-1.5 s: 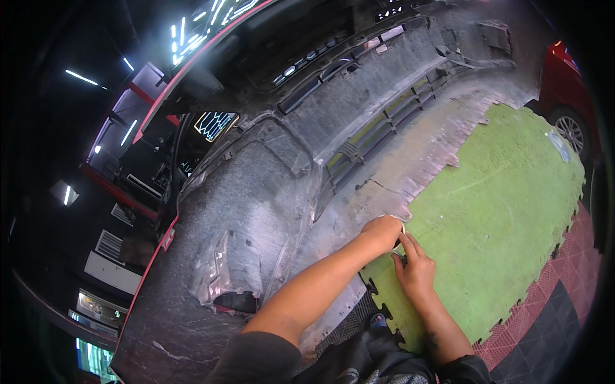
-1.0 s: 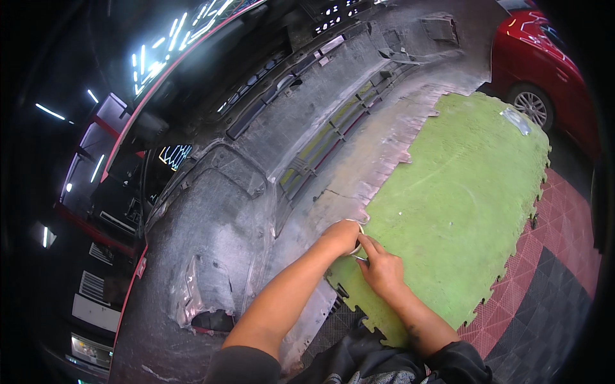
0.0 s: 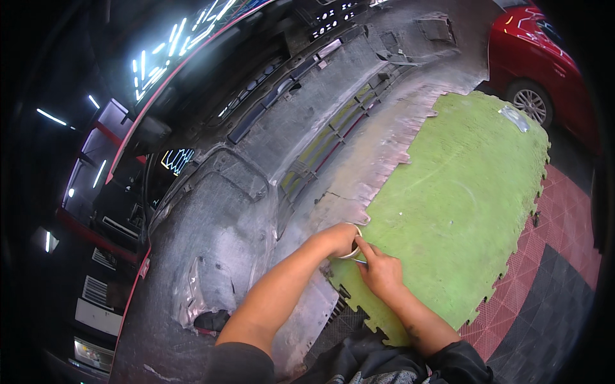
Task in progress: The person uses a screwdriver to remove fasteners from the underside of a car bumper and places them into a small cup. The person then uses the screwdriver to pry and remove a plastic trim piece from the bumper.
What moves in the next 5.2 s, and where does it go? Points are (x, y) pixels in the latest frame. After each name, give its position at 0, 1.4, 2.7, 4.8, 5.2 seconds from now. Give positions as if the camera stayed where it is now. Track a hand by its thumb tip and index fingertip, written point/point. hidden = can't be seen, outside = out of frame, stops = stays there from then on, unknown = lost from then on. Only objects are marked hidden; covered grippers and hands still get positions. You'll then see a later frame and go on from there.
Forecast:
small white and yellow cup: (354, 242) (338, 243) (338, 243) (384, 258) (380, 251)
yellow and black stubby screwdriver: (362, 263) (354, 280) (385, 323) hidden hidden
left hand: (350, 247)/(350, 246) (330, 274)/(332, 263) (362, 318)/(362, 316) (369, 263)/(362, 258) (383, 263)/(379, 262)
right hand: (361, 266)/(358, 238) (338, 281)/(338, 272) (369, 324)/(371, 318) (404, 266)/(396, 257) (399, 268)/(391, 260)

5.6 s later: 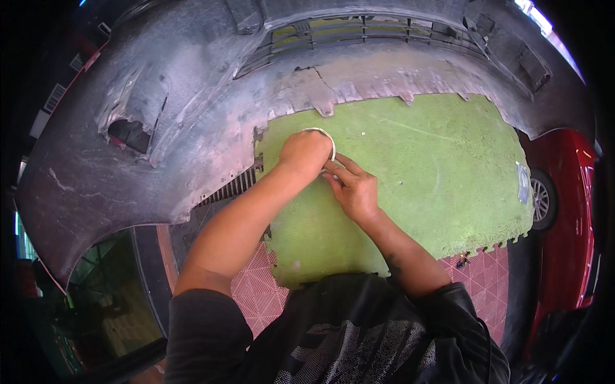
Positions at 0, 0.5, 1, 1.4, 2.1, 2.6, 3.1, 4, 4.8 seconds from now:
small white and yellow cup: (324, 145) (317, 150) (306, 162) (307, 161) (301, 159) (306, 162) stops
left hand: (319, 159)/(317, 155) (308, 170)/(310, 159) (247, 178)/(259, 170) (258, 174)/(270, 176) (306, 184)/(306, 171) (303, 185)/(304, 175) (298, 177)/(297, 166) (315, 172)/(310, 169) (314, 172)/(309, 173)
right hand: (328, 176)/(326, 163) (325, 180)/(325, 169) (324, 184)/(323, 174) (322, 185)/(324, 177) (320, 189)/(317, 181) (319, 189)/(320, 182) (319, 192)/(315, 186) (325, 187)/(323, 183) (326, 187)/(324, 181)

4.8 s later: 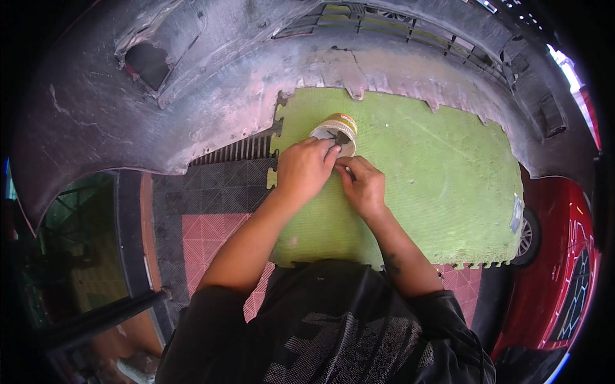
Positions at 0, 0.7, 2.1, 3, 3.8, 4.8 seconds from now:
small white and yellow cup: (335, 135) (335, 144) (339, 138) (340, 145) (344, 145) (346, 143)
left hand: (333, 150)/(327, 150) (320, 149)/(320, 145) (320, 146)/(321, 143) (328, 150)/(325, 149) (333, 149)/(331, 148) (334, 146)/(334, 139)
right hand: (341, 168)/(340, 162) (336, 173)/(336, 167) (330, 171)/(331, 165) (340, 166)/(352, 130) (343, 167)/(356, 134) (347, 165)/(364, 138)

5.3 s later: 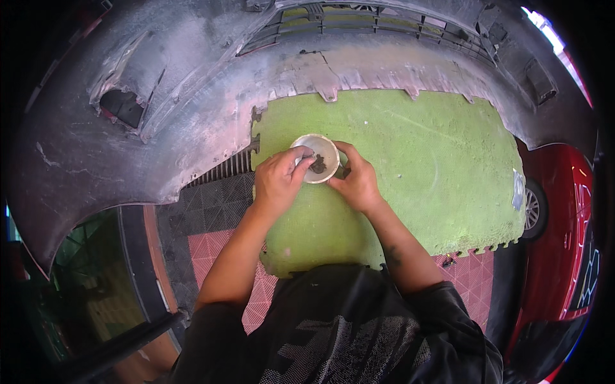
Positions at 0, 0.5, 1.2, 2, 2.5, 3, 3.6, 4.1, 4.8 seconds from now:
small white and yellow cup: (316, 158) (318, 153) (321, 165) (318, 180) (322, 180) (320, 181) (315, 173) (314, 175) (328, 180)
yellow and black stubby screwdriver: (344, 171) (344, 178) (344, 190) (345, 196) (375, 132) (385, 124) stops
left hand: (310, 161)/(306, 151) (316, 162)/(313, 154) (312, 189)/(317, 202) (271, 180)/(279, 199) (301, 180)/(292, 196) (300, 178)/(293, 194) (301, 174)/(300, 188) (301, 177)/(302, 188) (304, 180)/(301, 190)
right hand: (325, 180)/(336, 144) (323, 160)/(320, 155) (320, 197)/(321, 188) (314, 212)/(336, 161) (372, 142)/(379, 106) (342, 173)/(339, 165) (320, 184)/(326, 184) (319, 186)/(327, 185) (346, 168)/(343, 165)

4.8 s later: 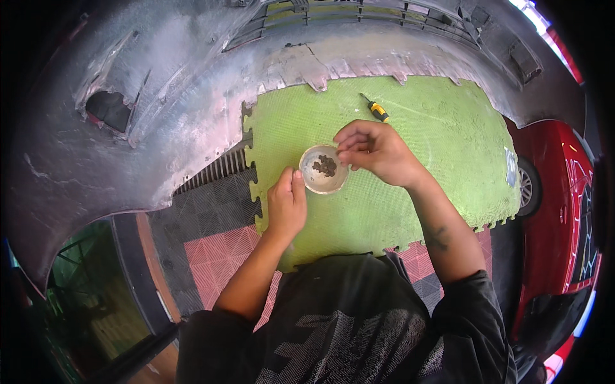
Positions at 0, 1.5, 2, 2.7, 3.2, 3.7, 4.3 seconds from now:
left hand: (299, 170)/(296, 181) (311, 165)/(307, 176) (306, 166)/(303, 174) stops
right hand: (342, 154)/(339, 151) (335, 166)/(342, 166) (337, 163)/(336, 162) (336, 158)/(334, 155) (327, 168)/(334, 166) (331, 162)/(340, 163) (415, 163)/(407, 170)

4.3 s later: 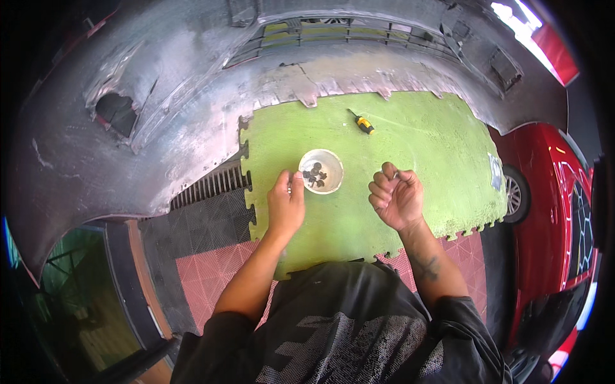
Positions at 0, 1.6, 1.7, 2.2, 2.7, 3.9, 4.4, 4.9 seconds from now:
small white and yellow cup: (320, 172) (300, 76) (301, 78) (299, 80) (299, 80) (299, 80) (299, 80) hidden
yellow and black stubby screwdriver: (363, 123) (363, 123) (363, 123) (363, 123) (363, 123) (374, 221) (465, 238) (513, 231)
small dark metal screws: (396, 176) (259, 205) (250, 212) (271, 204) (293, 195) hidden hidden hidden
left hand: (299, 173)/(296, 183) (257, 199)/(260, 192) (245, 206)/(251, 203) (281, 181)/(300, 179) (286, 184)/(296, 186) (350, 205)/(362, 222) (449, 224)/(448, 233) (497, 213)/(499, 213)
right hand: (400, 170)/(393, 176) (303, 89)/(310, 78) (310, 89)/(321, 74) (301, 206)/(285, 185) (319, 170)/(323, 136) (360, 227)/(360, 213) (452, 238)/(456, 232) (507, 230)/(509, 216)

